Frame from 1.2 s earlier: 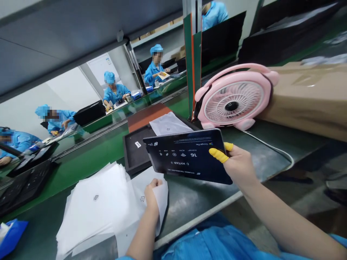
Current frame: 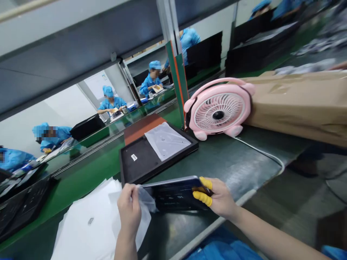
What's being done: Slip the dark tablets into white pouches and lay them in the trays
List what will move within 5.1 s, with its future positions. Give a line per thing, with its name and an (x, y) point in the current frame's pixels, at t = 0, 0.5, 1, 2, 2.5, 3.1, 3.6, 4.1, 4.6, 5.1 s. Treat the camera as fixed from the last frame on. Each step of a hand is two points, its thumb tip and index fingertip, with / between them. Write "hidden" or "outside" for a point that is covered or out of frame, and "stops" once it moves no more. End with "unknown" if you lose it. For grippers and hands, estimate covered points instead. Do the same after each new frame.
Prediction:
dark tablet: (175, 195) (170, 193) (172, 183) (145, 171) (144, 167) hidden hidden hidden hidden hidden
white translucent pouch: (139, 213) (130, 195) (143, 187) (146, 169) (141, 161) (139, 154) (140, 157) (138, 151) stops
black tray: (157, 152) (157, 152) (157, 152) (157, 152) (157, 152) (157, 152) (159, 149) (157, 145) stops
left hand: (136, 187)/(138, 194) (150, 178)/(151, 189) (169, 180)/(168, 190) (129, 170)/(127, 169) (124, 164)/(125, 164) (126, 157)/(127, 158) (127, 165)/(119, 158) (124, 173)/(122, 170) (124, 181)/(117, 175) (106, 189)/(107, 193)
right hand: (192, 193)/(195, 195) (184, 183)/(184, 182) (176, 178)/(178, 177) (175, 156)/(174, 154) (164, 174)/(163, 165) (163, 176)/(161, 174) (165, 177)/(162, 173) (160, 173)/(158, 169) (160, 172)/(160, 170) (142, 189)/(142, 190)

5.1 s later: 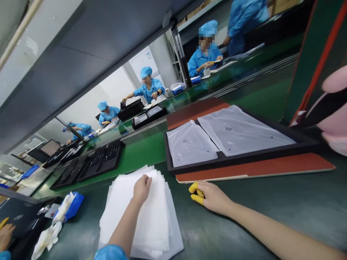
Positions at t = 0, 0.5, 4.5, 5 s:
white translucent pouch: (190, 144) (192, 142) (182, 115) (182, 115)
black tray: (222, 141) (224, 140) (202, 111) (202, 111)
left hand: (149, 177)/(149, 181) (204, 169)/(199, 162) unknown
right hand: (194, 195)/(194, 195) (199, 182)/(200, 184) unknown

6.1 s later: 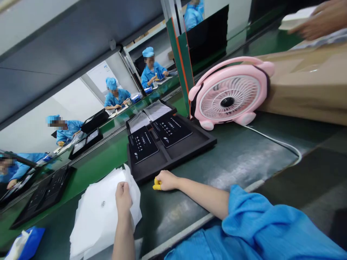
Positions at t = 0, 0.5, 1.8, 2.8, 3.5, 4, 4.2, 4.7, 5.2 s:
dark tablet: (171, 129) (171, 129) (174, 132) (187, 181) (181, 182) (160, 186) (168, 183) (163, 174) (166, 178)
white translucent pouch: (108, 202) (155, 217) (156, 199) (149, 209) (139, 184) (153, 187) (167, 185) (161, 180) (165, 179)
left hand: (127, 184)/(129, 188) (171, 193)/(168, 193) (175, 185)/(175, 189) (143, 179)/(147, 187) (170, 174)/(172, 184) (183, 175)/(179, 167) (160, 178)/(155, 170) (143, 176)/(142, 176) (146, 179)/(145, 175)
right hand: (155, 189)/(158, 189) (181, 178)/(183, 181) (151, 117)/(154, 116) (205, 179)/(207, 174) (183, 175)/(187, 169) (175, 177)/(177, 181) (172, 172)/(175, 172) (176, 163)/(171, 143) (170, 153)/(165, 142)

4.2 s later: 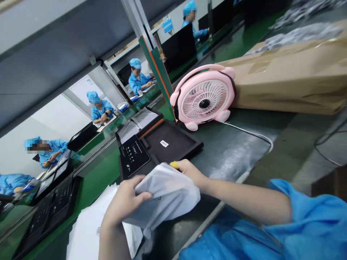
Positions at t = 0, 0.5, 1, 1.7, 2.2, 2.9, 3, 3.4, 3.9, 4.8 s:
dark tablet: (162, 195) (156, 185) (160, 189) (161, 185) (168, 185) hidden hidden hidden hidden hidden
white translucent pouch: (162, 196) (155, 192) (159, 190) (161, 185) (166, 181) (169, 143) stops
white translucent pouch: hidden hidden hidden hidden hidden hidden hidden (99, 230) (93, 238) (138, 221)
left hand: (153, 191)/(147, 182) (136, 191)/(136, 190) (140, 193)/(139, 188) (143, 192)/(143, 185) (150, 187)/(148, 180) (156, 141)/(155, 140) (157, 143)/(156, 140) (124, 187)/(125, 182) (111, 219)/(115, 219) (167, 207)/(167, 203)
right hand: (164, 182)/(168, 181) (167, 171)/(160, 152) (159, 163)/(153, 152) (150, 147)/(156, 145) (106, 143)/(107, 140) (174, 183)/(173, 184) (173, 182)/(172, 183) (168, 173)/(172, 177) (158, 199)/(161, 202) (155, 185)/(156, 186)

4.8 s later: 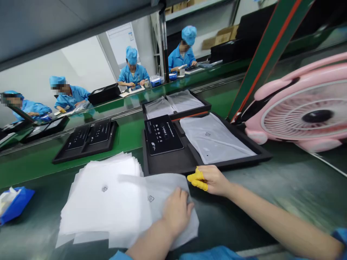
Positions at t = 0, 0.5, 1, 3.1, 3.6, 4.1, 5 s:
dark tablet: (162, 135) (164, 138) (162, 132) (228, 213) (227, 208) (227, 203) (196, 173)
white translucent pouch: (157, 206) (155, 200) (154, 196) hidden hidden outside (227, 183)
right hand: (192, 181)/(189, 181) (152, 122)/(152, 117) (145, 115)/(148, 110) (224, 216)/(215, 201) (219, 182)/(208, 177) (288, 210)/(231, 157) (180, 108)/(176, 102)

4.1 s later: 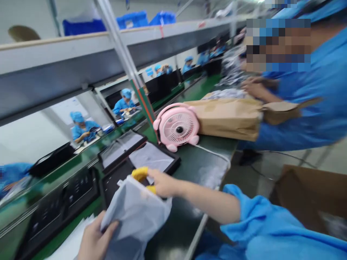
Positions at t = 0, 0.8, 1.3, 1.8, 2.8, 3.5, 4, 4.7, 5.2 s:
white translucent pouch: (151, 158) (151, 158) (151, 158) (151, 158) (128, 136) stops
black tray: (138, 172) (138, 172) (138, 172) (131, 161) (122, 145) stops
dark tablet: (138, 213) (132, 202) hidden hidden hidden hidden hidden hidden hidden
white translucent pouch: (137, 215) (128, 200) (124, 184) (127, 187) (108, 151) stops
black tray: (61, 206) (61, 206) (61, 206) (61, 206) (61, 206) (69, 201) (71, 200) (62, 221) (95, 219)
left hand: (120, 220)/(118, 222) (116, 202)/(114, 199) (108, 186)/(108, 187) unknown
right hand: (143, 198)/(133, 181) (105, 161)/(102, 158) (137, 248)/(135, 247) (161, 189)/(158, 194) (133, 141)/(134, 144) (130, 210)/(139, 222) (130, 189)/(137, 207) (126, 201)/(127, 210) (119, 208)/(117, 208)

